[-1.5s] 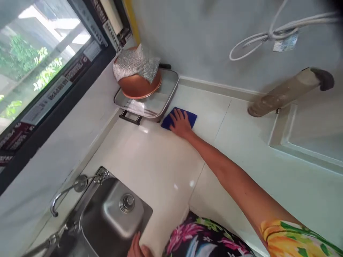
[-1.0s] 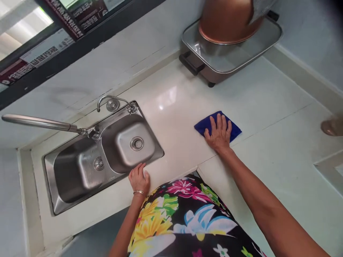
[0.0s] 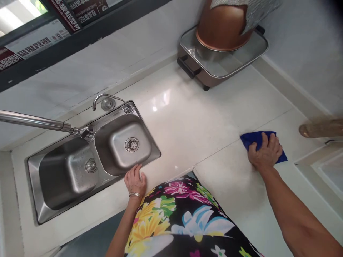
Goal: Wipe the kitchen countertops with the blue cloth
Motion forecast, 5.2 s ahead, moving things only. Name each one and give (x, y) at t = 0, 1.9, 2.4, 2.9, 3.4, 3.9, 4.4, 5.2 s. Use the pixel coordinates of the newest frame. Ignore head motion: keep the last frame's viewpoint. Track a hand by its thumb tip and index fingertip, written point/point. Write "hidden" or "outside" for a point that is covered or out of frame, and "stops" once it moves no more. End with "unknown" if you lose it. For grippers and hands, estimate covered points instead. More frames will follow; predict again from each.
blue cloth: (264, 146) (306, 198) (271, 153) (285, 142) (230, 128) (195, 146) (218, 178) (192, 156)
right hand: (253, 145)/(264, 134) (302, 182)/(327, 192) (259, 145)/(277, 140) (275, 132)/(296, 133) (219, 123)/(232, 116) (183, 149)/(188, 135) (208, 181)/(207, 168) (180, 158)/(183, 145)

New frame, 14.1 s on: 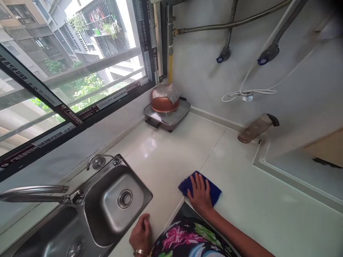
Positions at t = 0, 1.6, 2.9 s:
blue cloth: (200, 188) (221, 205) outside
left hand: (143, 221)/(146, 216) (146, 220)/(151, 215) (169, 186)/(168, 181)
right hand: (190, 190)/(192, 176) (208, 202)/(214, 189) outside

